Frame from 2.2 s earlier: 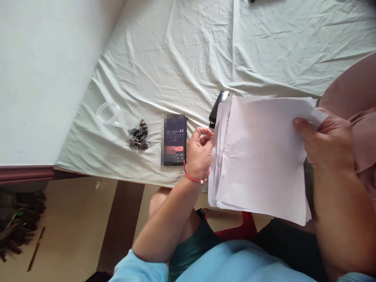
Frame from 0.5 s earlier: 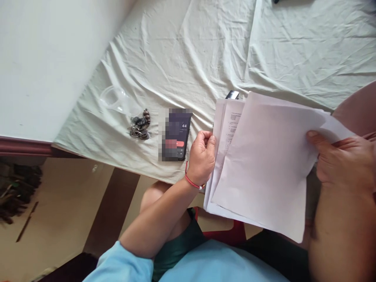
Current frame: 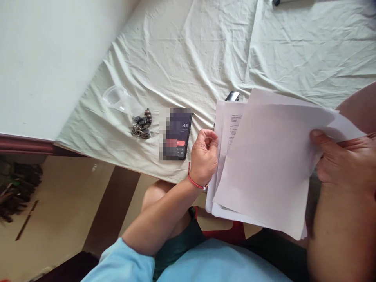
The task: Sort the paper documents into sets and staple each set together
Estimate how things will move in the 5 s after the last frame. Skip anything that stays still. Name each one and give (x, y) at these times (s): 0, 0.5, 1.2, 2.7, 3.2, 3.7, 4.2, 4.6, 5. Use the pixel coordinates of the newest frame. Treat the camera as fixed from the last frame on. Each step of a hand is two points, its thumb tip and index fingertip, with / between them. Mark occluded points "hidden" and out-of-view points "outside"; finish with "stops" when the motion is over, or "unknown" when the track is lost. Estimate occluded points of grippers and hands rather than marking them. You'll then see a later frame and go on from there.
stack of white paper sheets: (266, 162) (268, 160) (265, 164) (273, 174) (269, 163) (273, 157) (269, 164) (269, 170) (265, 172)
left hand: (220, 138)/(216, 139) (225, 138)/(227, 137) (226, 137)/(216, 139) (226, 143)/(230, 145) (226, 136)/(226, 141) (220, 132)/(216, 137) (219, 133)/(215, 137) (219, 133)/(214, 139) (222, 134)/(219, 140)
right hand: (309, 131)/(321, 132) (309, 130)/(323, 130) (302, 135)/(310, 128) (314, 135)/(326, 136) (302, 136)/(310, 131) (337, 129)/(343, 129) (328, 127)/(329, 130) (312, 133)/(316, 134) (304, 135)/(309, 135)

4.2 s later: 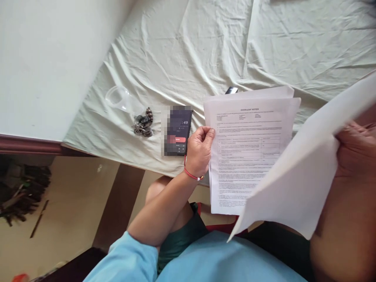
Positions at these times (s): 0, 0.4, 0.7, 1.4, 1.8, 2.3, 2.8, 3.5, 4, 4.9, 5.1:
stack of white paper sheets: (267, 157) (268, 162) (264, 164) (266, 167) (264, 167) (257, 156) (261, 157) (267, 145) (265, 156) (265, 156) (261, 157)
left hand: (218, 127)/(214, 133) (218, 128)/(214, 134) (221, 129)/(218, 135) (223, 131)/(222, 137) (229, 135)/(221, 137) (224, 129)/(212, 134) (217, 137)/(220, 132) (224, 134)/(208, 115) (227, 134)/(215, 128) (229, 141)/(225, 130) (228, 139)/(225, 130)
right hand: (325, 118)/(327, 121) (309, 125)/(313, 125) (301, 127)/(306, 127) (305, 124)/(309, 126) (302, 125)/(307, 126) (291, 132)/(297, 125) (295, 131)/(301, 119) (310, 128)/(320, 118) (301, 128)/(311, 120) (300, 128)/(307, 114) (296, 130)/(299, 116)

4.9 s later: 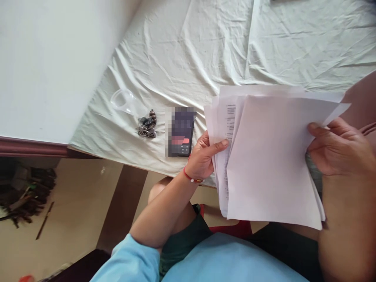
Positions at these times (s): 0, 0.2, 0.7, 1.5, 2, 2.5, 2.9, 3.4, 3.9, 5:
stack of white paper sheets: (269, 155) (265, 157) (267, 160) (269, 162) (268, 162) (269, 163) (268, 164) (272, 168) stops
left hand: (233, 141)/(228, 130) (233, 139)/(229, 130) (218, 128)/(218, 127) (218, 127)/(221, 126) (221, 128)/(225, 128) (219, 127)/(224, 129) (218, 128)/(223, 130) (221, 125)/(220, 129) (221, 126)/(223, 129) (221, 127)/(227, 127)
right hand: (304, 127)/(311, 113) (300, 129)/(302, 115) (299, 130)/(314, 123) (298, 128)/(306, 116) (298, 127)/(306, 115) (299, 128)/(306, 116) (298, 128)/(304, 117) (299, 132)/(305, 119) (300, 131)/(303, 120) (297, 132)/(298, 121)

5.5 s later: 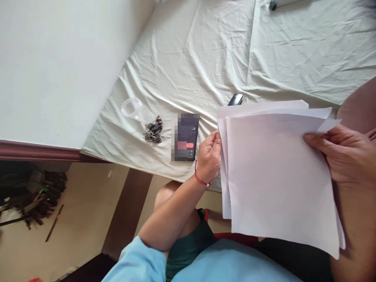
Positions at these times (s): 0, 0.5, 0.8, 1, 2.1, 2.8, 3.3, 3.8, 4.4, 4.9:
left hand: (224, 133)/(230, 132) (223, 132)/(229, 131) (224, 131)/(229, 131) (223, 131)/(228, 131) (226, 132)/(231, 135) (227, 132)/(234, 133) (227, 133)/(232, 131) (230, 133)/(237, 134) (231, 133)/(232, 145) (231, 134)/(234, 145)
right hand: (301, 136)/(301, 126) (302, 136)/(301, 126) (299, 136)/(299, 127) (299, 137)/(300, 127) (306, 131)/(309, 125) (305, 132)/(306, 125) (310, 129)/(317, 131) (327, 126)/(331, 122) (321, 128)/(324, 126) (319, 129)/(323, 125)

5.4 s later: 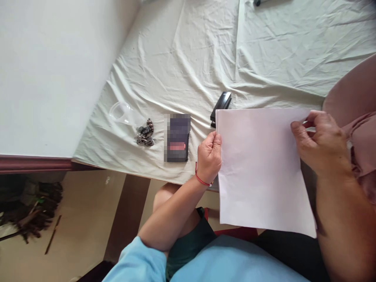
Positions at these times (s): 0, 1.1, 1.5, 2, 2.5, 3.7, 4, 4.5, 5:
stack of white paper sheets: (263, 169) (264, 168) (263, 169) (261, 172) (250, 176) (252, 187) (253, 186) (253, 188) (246, 189)
left hand: (221, 133)/(228, 135) (222, 135)/(229, 133) (222, 135)/(229, 134) (223, 135)/(228, 139) (224, 133)/(230, 142) (216, 133)/(214, 151) (216, 133)/(214, 149) (220, 130)/(219, 146) (218, 129)/(222, 140)
right hand: (293, 126)/(297, 122) (305, 120)/(304, 118) (303, 120)/(303, 119) (292, 126)/(303, 103) (272, 115)/(263, 112) (263, 129)/(268, 138) (291, 127)/(296, 137) (282, 128)/(291, 136) (228, 132)/(228, 139)

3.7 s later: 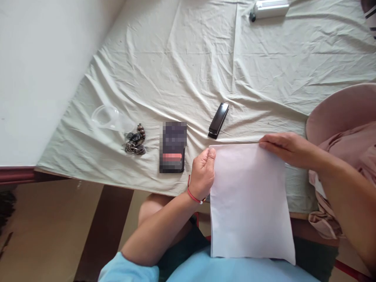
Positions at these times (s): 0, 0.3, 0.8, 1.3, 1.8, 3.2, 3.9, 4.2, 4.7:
stack of white paper sheets: (250, 201) (250, 199) (250, 201) (246, 203) (240, 194) (239, 190) (238, 192) (239, 193) (245, 203)
left hand: (216, 147)/(213, 163) (216, 146)/(213, 162) (220, 144)/(219, 159) (219, 144)/(222, 153) (216, 146)/(218, 152) (211, 149)/(211, 159) (212, 150)/(213, 160) (213, 151)/(214, 161) (226, 157)/(227, 167)
right hand: (259, 144)/(262, 151) (283, 144)/(286, 151) (275, 143)/(281, 150) (228, 146)/(226, 151) (224, 137)/(231, 143) (212, 128)/(207, 125) (214, 132)/(207, 129) (214, 132)/(206, 129) (269, 128)/(271, 107)

